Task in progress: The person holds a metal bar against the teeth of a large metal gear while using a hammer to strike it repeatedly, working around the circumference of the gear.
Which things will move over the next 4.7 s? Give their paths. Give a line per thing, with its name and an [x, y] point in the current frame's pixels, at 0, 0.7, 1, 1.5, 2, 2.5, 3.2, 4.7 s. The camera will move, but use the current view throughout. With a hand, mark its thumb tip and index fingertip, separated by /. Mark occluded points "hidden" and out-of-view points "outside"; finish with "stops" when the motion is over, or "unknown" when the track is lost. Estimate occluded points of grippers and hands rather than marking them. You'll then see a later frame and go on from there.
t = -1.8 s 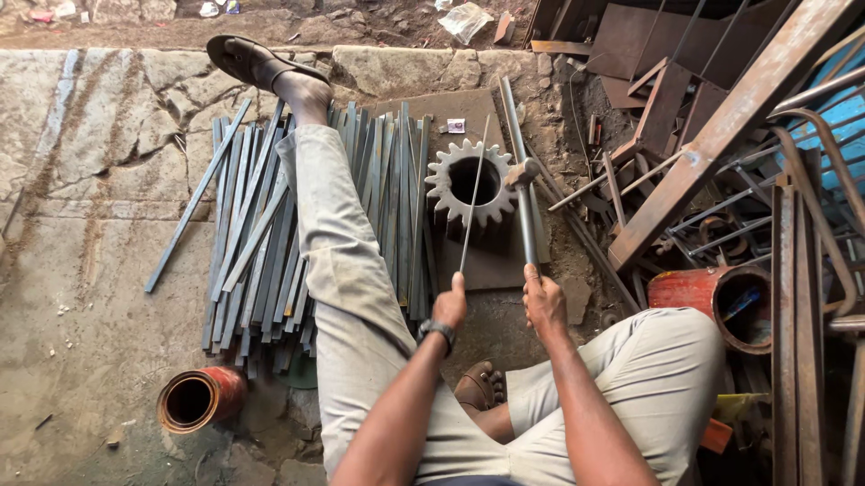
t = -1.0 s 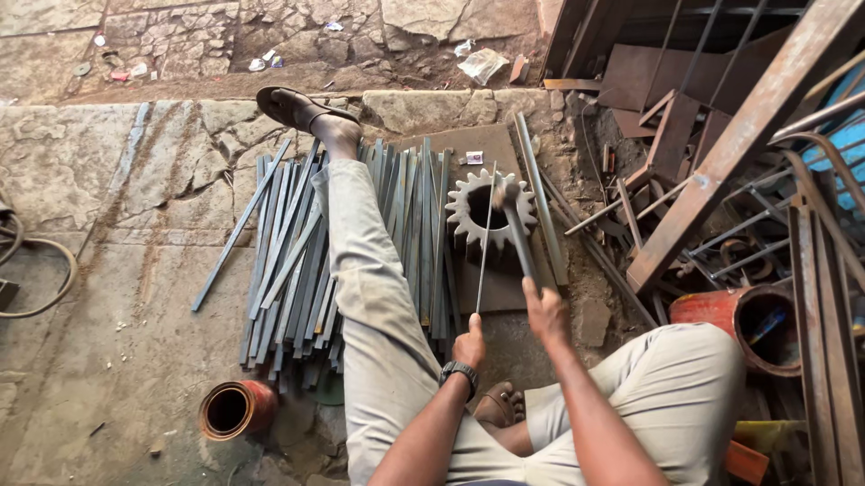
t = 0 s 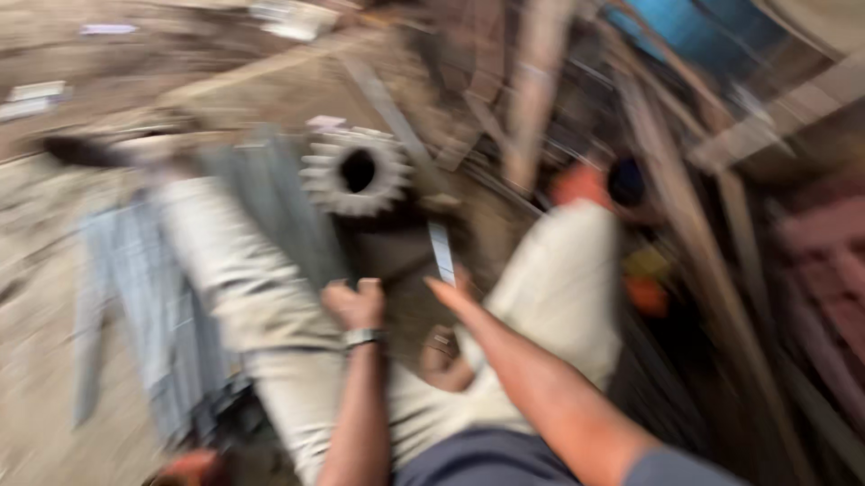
hammer with steel handle: [441, 246] [441, 246] [441, 246] [441, 246] [441, 246] [441, 246] [428, 242] [414, 171]
flat grey metal bar: hidden hidden hidden [658, 317] [487, 132] [353, 170] [312, 143] [358, 165]
left hand: [368, 282]/[342, 285] [386, 284]/[357, 279] [385, 291]/[358, 288] [400, 280]/[383, 276] [511, 279]/[508, 262] [354, 183]/[365, 198] [283, 157]/[338, 159] [370, 236]/[383, 255]
right hand: [421, 274]/[431, 272] [641, 348]/[657, 340] [639, 349]/[655, 348] [692, 362]/[689, 367] [511, 179]/[501, 172] [407, 206]/[402, 210] [424, 261]/[429, 263] [436, 218]/[445, 242]

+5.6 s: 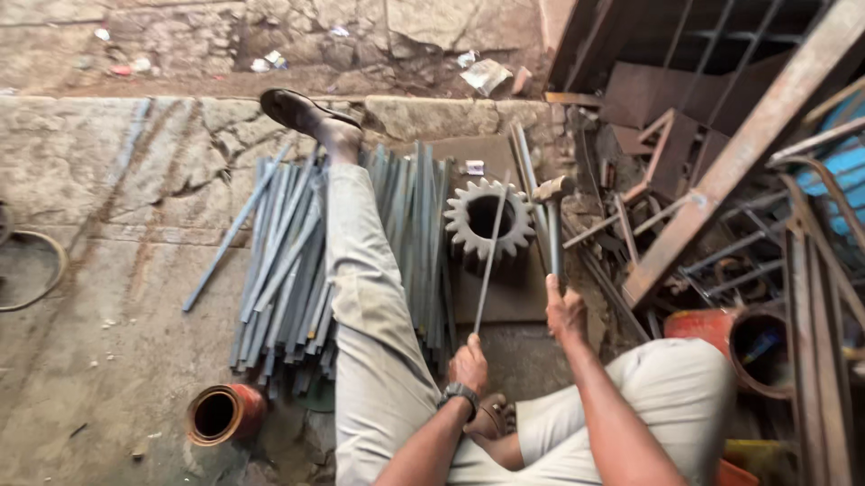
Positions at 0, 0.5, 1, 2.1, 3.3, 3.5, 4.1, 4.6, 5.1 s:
hammer with steel handle: [554, 236] [540, 265] [540, 264] [522, 250] [542, 257] [542, 258] [537, 257] [516, 229] [541, 234]
flat grey metal bar: [492, 254] [505, 200] [507, 192] [490, 261] [512, 181] [511, 179] [502, 200] [500, 189] [493, 227]
left hand: [471, 335]/[473, 355] [494, 218]/[517, 225] [494, 200]/[520, 206] [466, 351]/[463, 353] [510, 196]/[519, 195] [512, 197]/[516, 197] [500, 225]/[513, 234] [483, 254]/[490, 275] [475, 302]/[479, 323]
right hand: [552, 277]/[550, 306] [537, 306]/[546, 326] [535, 305]/[544, 327] [524, 280]/[537, 306] [535, 304]/[542, 327] [536, 303]/[542, 327] [536, 303]/[539, 328] [528, 285]/[535, 303] [546, 282]/[542, 309]

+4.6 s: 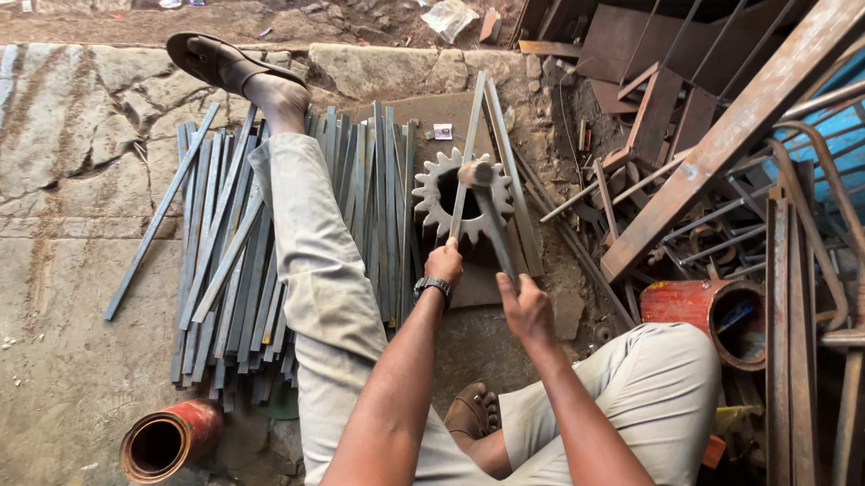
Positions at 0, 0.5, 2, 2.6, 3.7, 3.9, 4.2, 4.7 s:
hammer with steel handle: [492, 225] [521, 229] [514, 256] [513, 253] [517, 249] [511, 261] stops
flat grey metal bar: [468, 162] [461, 205] [491, 171] [473, 180] [469, 228] [480, 206] [488, 175] [488, 170]
left hand: [451, 237]/[459, 259] [444, 290]/[449, 309] [493, 177]/[501, 185] [465, 221]/[476, 248] [473, 303]/[466, 313] [482, 230]/[488, 244] [486, 186]/[498, 194] [486, 183]/[497, 190]
right hand: [503, 277]/[510, 293] [523, 274]/[518, 302] [507, 289]/[509, 318] [507, 290]/[509, 320] [515, 283]/[522, 303] [512, 297]/[515, 324] stops

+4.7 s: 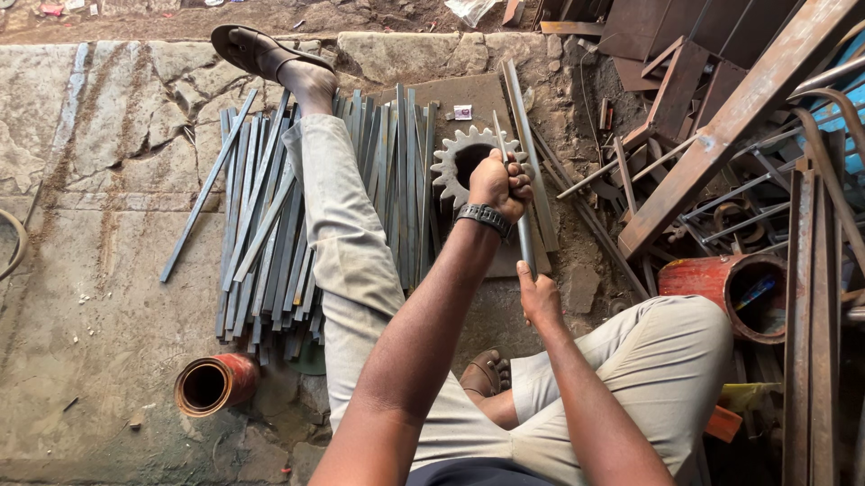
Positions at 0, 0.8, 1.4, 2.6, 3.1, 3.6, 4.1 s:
hammer with steel handle: [524, 229] [522, 231] [539, 212] [528, 186] [532, 272] [538, 279] [538, 279]
flat grey metal bar: [500, 140] [495, 141] [486, 213] [484, 232] [418, 187] hidden hidden
left hand: [498, 152]/[508, 158] [478, 146]/[521, 151] [466, 289]/[474, 316] [472, 311]/[478, 337] [437, 258]/[392, 255] [505, 341]/[494, 340] [503, 341]/[488, 339]
right hand: [521, 262]/[523, 291] [518, 262]/[521, 293] [539, 255]/[532, 281] [529, 215]/[529, 242] [510, 289]/[524, 300] [483, 387]/[481, 378] [504, 385]/[520, 375]

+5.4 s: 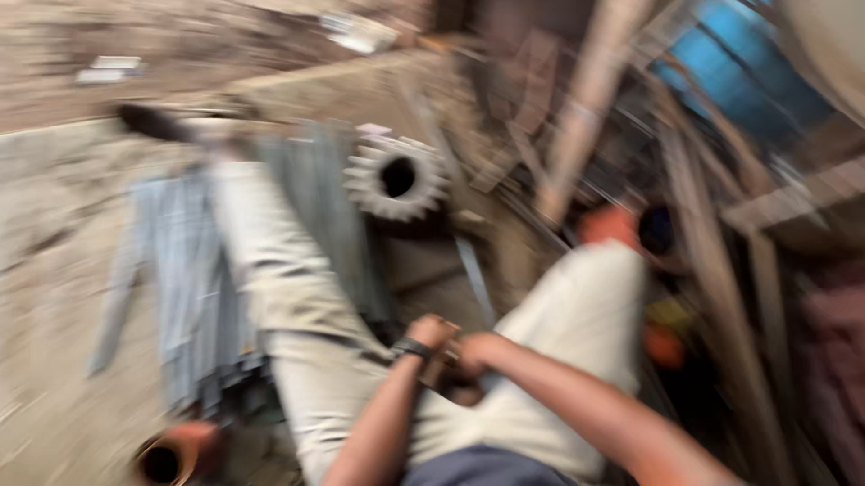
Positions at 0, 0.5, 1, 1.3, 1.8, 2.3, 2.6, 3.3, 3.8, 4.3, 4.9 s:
dark flat metal bar: hidden hidden hidden [666, 354] [701, 287] [630, 172] [589, 208] [846, 376] hidden hidden hidden
flat grey metal bar: hidden hidden hidden hidden hidden hidden hidden hidden hidden [676, 390] [631, 215]
left hand: [457, 329]/[448, 328] [447, 308]/[436, 304] [487, 328]/[474, 346] [488, 317]/[492, 341] [506, 343]/[479, 355] [500, 317]/[490, 322] [492, 317]/[482, 318] [475, 312]/[463, 311] [474, 312]/[461, 310] [481, 310]/[467, 309] [535, 305]/[532, 294]
right hand: [464, 373]/[470, 366] [491, 338]/[492, 330] [664, 375]/[669, 371] [684, 382]/[686, 383] [736, 353]/[730, 350] [659, 254]/[649, 252] [607, 233]/[580, 243] [802, 393]/[798, 390] [661, 384]/[667, 387] [693, 419]/[704, 427] [633, 238]/[623, 234]

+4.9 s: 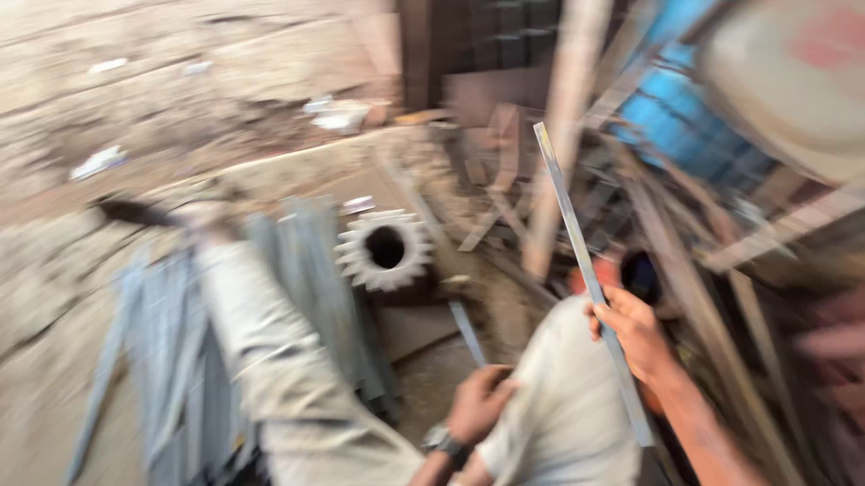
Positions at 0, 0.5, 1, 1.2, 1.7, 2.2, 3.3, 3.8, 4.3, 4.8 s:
hammer with steel handle: [465, 328] [465, 328] [465, 328] [469, 321] [449, 315] [440, 268] [418, 232] [442, 272] stops
flat grey metal bar: [592, 283] [388, 230] [374, 204] [375, 203] [379, 206] [385, 226] [393, 231] [400, 256] [383, 209] [377, 203]
left hand: [513, 383]/[509, 369] [408, 271]/[413, 287] [355, 215]/[399, 229] [350, 213]/[398, 229] [356, 213]/[393, 233] [405, 307]/[406, 321] [412, 326]/[410, 341] [421, 341]/[424, 359] [374, 219]/[408, 237] [366, 211]/[395, 228]
right hand: [597, 306]/[588, 302] [396, 235]/[390, 236] [486, 357]/[499, 334] [486, 358]/[496, 342] [471, 321]/[458, 339] [472, 316]/[472, 339] [455, 294]/[463, 302] [468, 312]/[481, 332] [460, 312]/[477, 324] [459, 311]/[472, 329]

